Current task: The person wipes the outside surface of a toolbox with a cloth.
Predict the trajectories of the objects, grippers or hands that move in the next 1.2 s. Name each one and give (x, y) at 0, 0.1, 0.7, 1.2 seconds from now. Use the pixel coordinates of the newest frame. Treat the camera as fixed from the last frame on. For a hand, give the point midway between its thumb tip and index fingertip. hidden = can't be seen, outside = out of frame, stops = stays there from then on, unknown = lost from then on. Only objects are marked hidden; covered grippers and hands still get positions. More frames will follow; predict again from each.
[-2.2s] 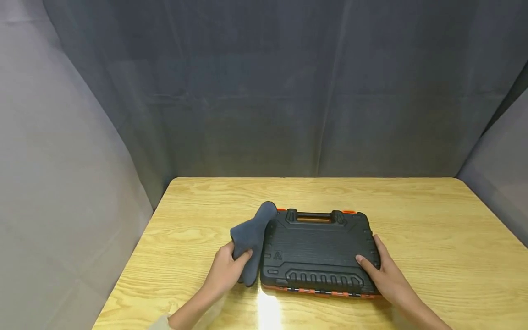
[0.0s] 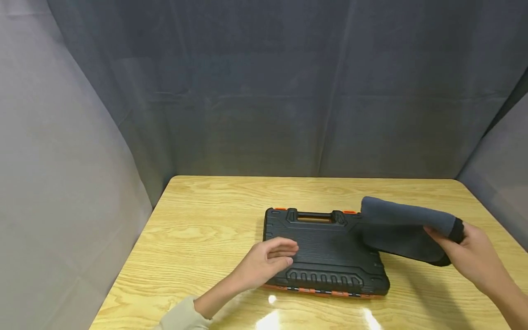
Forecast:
dark blue-gray cloth: (406, 229) (416, 231) (422, 244) hidden
left hand: (302, 249) (303, 251) (313, 257) unknown
right hand: (428, 225) (438, 224) (442, 243) unknown

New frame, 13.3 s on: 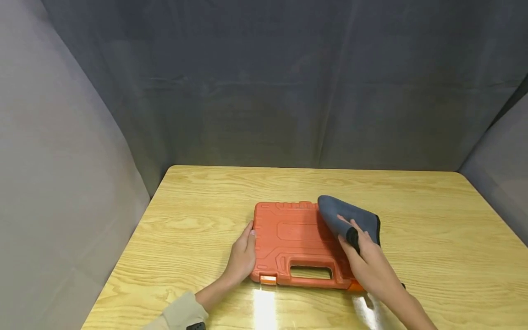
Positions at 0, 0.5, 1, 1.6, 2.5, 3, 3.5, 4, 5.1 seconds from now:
dark blue-gray cloth: (348, 224) (273, 234) (274, 237) (324, 239) (285, 244) (294, 249) (349, 253) (365, 253) (279, 281)
left hand: (261, 222) (265, 231) (270, 235) (262, 223) (266, 228) (262, 223) unknown
right hand: (341, 223) (264, 239) (265, 248) (314, 249) (280, 254) (289, 268) (340, 268) (358, 263) (266, 309)

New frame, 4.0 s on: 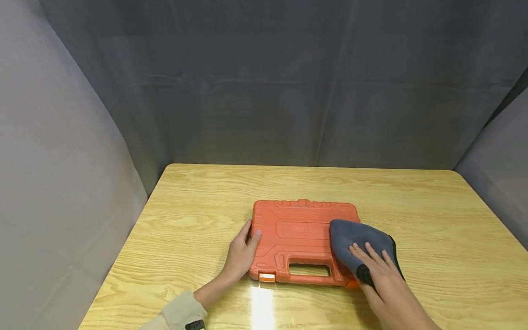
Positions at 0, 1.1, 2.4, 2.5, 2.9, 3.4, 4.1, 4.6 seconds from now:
dark blue-gray cloth: (364, 250) (278, 278) (328, 276) (333, 277) (344, 277) (363, 276) (393, 269) (421, 256)
right hand: (357, 260) (265, 306) (318, 306) (321, 307) (334, 309) (355, 298) (403, 256) (444, 241)

